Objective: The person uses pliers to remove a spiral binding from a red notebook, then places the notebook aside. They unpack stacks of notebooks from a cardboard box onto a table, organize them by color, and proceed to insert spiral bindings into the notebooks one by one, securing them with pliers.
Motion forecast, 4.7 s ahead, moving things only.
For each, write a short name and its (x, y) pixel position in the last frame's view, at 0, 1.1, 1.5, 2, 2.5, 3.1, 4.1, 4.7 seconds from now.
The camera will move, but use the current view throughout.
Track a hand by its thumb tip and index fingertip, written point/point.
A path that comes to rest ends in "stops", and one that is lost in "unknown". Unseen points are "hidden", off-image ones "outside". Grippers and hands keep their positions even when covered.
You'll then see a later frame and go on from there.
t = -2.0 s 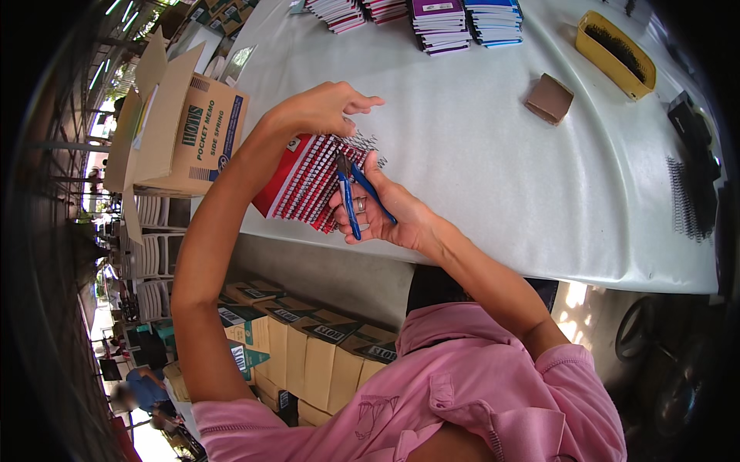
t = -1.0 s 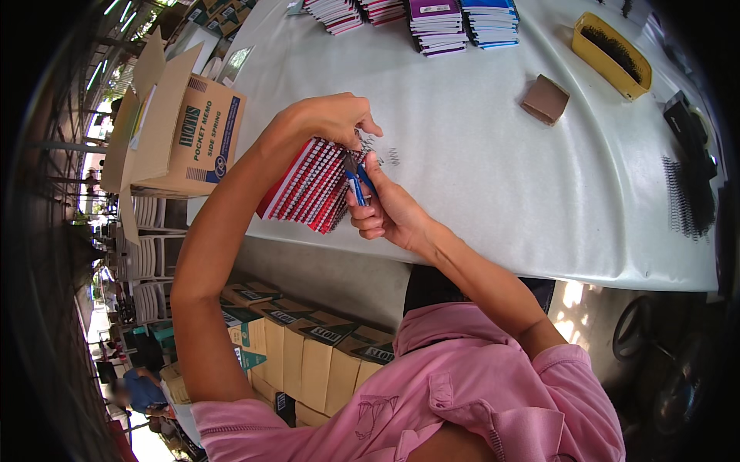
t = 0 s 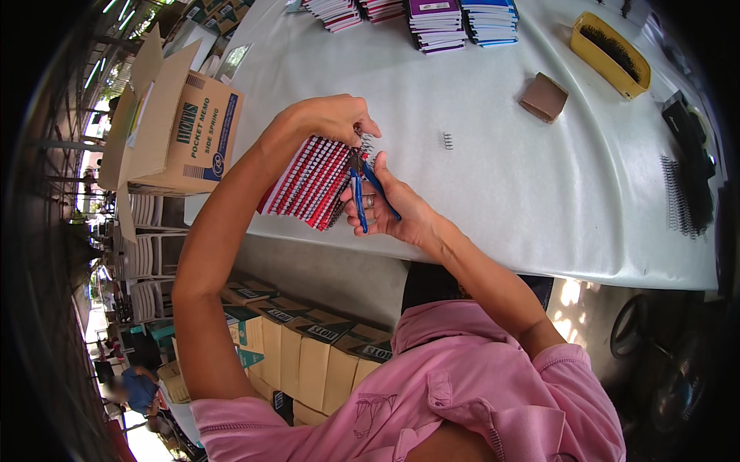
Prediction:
blue-handled pliers: (365, 185) (365, 178) (367, 179) (368, 189) (365, 181) (374, 197) (377, 184) (377, 196)
right hand: (382, 150)/(348, 200) (380, 151)/(351, 198) (380, 151)/(365, 199) (384, 152)/(352, 200) (381, 157)/(362, 199) (388, 164)/(356, 213) (392, 150)/(359, 197) (390, 162)/(361, 208)

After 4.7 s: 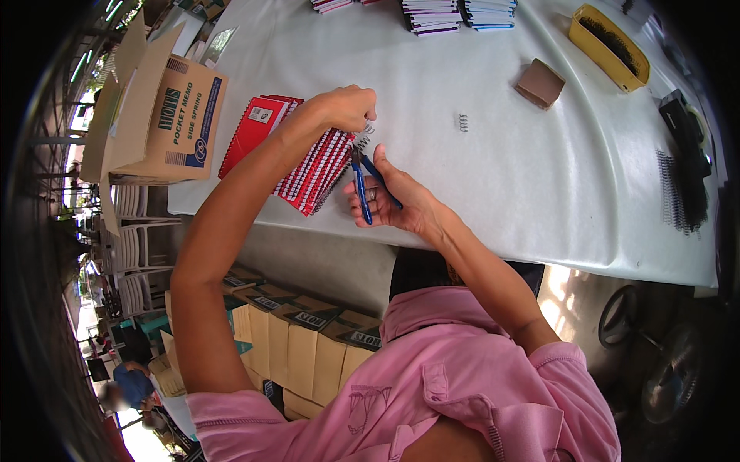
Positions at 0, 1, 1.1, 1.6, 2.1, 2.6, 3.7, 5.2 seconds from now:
blue-handled pliers: (367, 179) (370, 177) (371, 186) (385, 172) (542, 139) stops
bunch of black wire coil offcuts: (365, 136) (365, 136) (365, 136) (365, 136) (365, 136) (362, 164) hidden hidden
left hand: (354, 125)/(368, 117) (346, 121)/(373, 116) (345, 121)/(373, 115) (347, 118)/(375, 112) (375, 89)/(390, 44) (215, 185)/(187, 168) (319, 218)/(275, 205) (227, 191)/(227, 175)
right hand: (380, 143)/(349, 192) (385, 152)/(359, 196) (384, 152)/(354, 196) (396, 142)/(379, 191) (424, 170)/(435, 99) (368, 180)/(370, 157) (589, 8)/(594, 10) (289, 50)/(292, 60)

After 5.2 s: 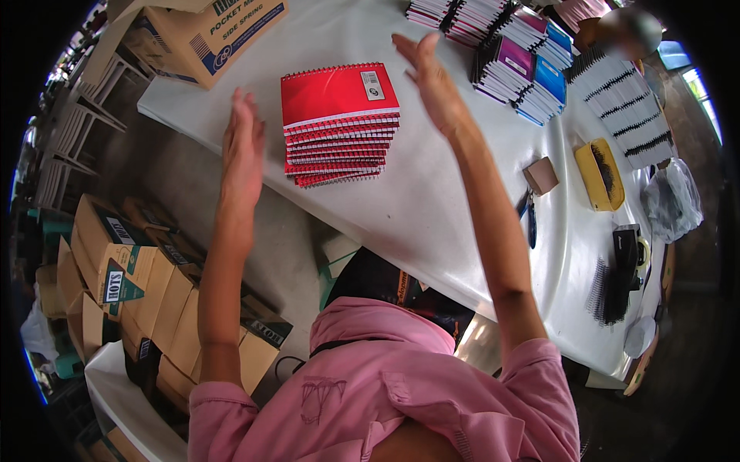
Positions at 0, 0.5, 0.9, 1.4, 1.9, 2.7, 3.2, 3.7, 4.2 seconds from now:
blue-handled pliers: (528, 214) (528, 214) (528, 214) (511, 205) (495, 206) (420, 120) (425, 126) stops
stack of red spiral notebooks: (340, 120) (344, 117) (361, 121) stops
left hand: (253, 108)/(245, 95) (320, 173)/(297, 143) (284, 128)/(265, 86) (398, 124)/(411, 90) (396, 121)/(404, 90) (391, 127)/(402, 90) (389, 133)/(399, 91) (383, 137)/(397, 90) (379, 137)/(402, 88)
right hand: (429, 38)/(389, 40) (334, 51)/(351, 74) (507, 124)/(524, 137) (513, 217)/(521, 195) (493, 220)/(507, 203) (458, 133)/(448, 115) (468, 140)/(461, 128) (452, 131)/(434, 121) (439, 134)/(425, 128)

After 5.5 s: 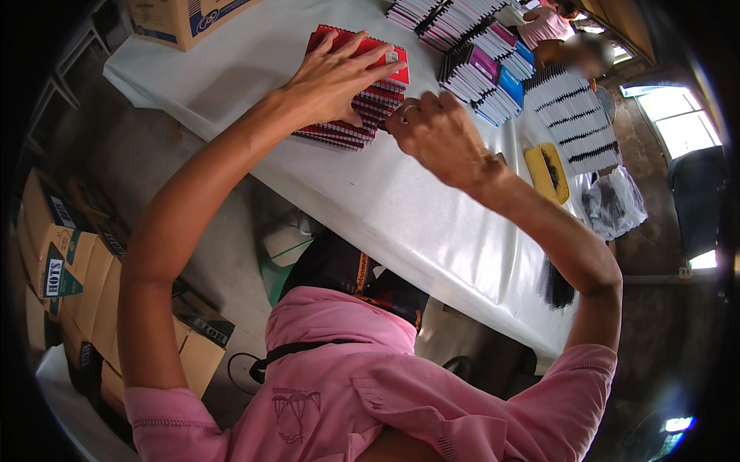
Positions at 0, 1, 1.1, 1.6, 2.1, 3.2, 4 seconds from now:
blue-handled pliers: (387, 122) (405, 104) (402, 104) (380, 128) (394, 105) hidden (397, 119)
left hand: (347, 119)/(400, 64) (346, 124)/(395, 70) (346, 125)/(395, 71) (347, 124)/(393, 72) (348, 126)/(395, 70) (379, 72)/(386, 52) (400, 79)/(401, 72)
right hand: (418, 137)/(408, 131) (414, 128)/(391, 126) (412, 128)/(388, 125) (414, 142)/(408, 139) (399, 126)/(387, 125) (400, 132)/(396, 134) (406, 135)/(388, 132)

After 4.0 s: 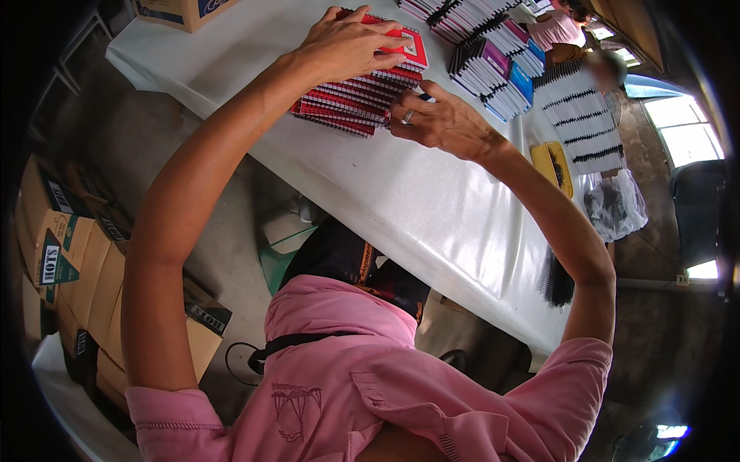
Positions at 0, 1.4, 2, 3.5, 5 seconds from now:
blue-handled pliers: (410, 106) (386, 125) (392, 121) (433, 183) (433, 183)
left hand: (414, 66)/(414, 60) (414, 60)/(410, 54) (413, 55)/(411, 52) (301, 115)/(272, 111) (352, 28)/(373, 48)
right hand: (416, 123)/(398, 120) (405, 129)/(393, 125) (404, 137)/(388, 135) outside/(331, 27) (435, 54)/(394, 58)

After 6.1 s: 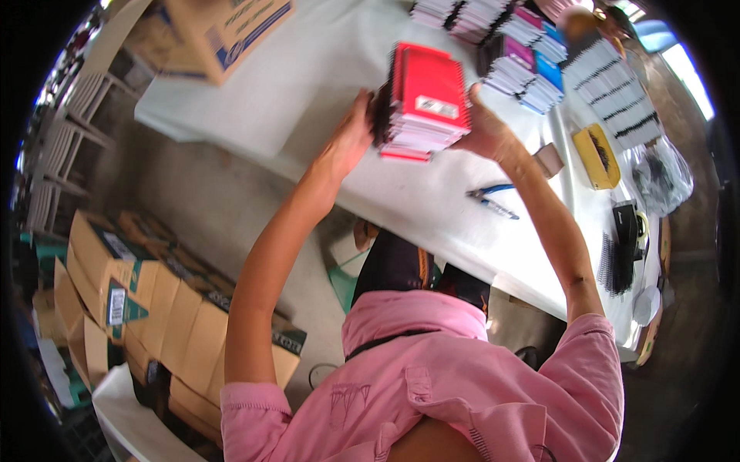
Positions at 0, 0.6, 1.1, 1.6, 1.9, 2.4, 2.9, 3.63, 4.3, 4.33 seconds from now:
stack of red spiral notebooks: (423, 102) (415, 104) (408, 82) (404, 78) (448, 88) (461, 83) (453, 46) outside outside outside
left hand: (362, 87)/(378, 93) (393, 69)/(410, 89) (391, 49)/(400, 74) (399, 35)/(397, 51) (459, 67)/(415, 32) (477, 59)/(432, 18) outside outside outside outside
right hand: (479, 81)/(431, 106) (486, 78)/(428, 102) (469, 53)/(422, 84) (448, 57)/(409, 69) (456, 69)/(420, 78) (462, 78)/(431, 90) (458, 39)/(437, 52) outside outside outside

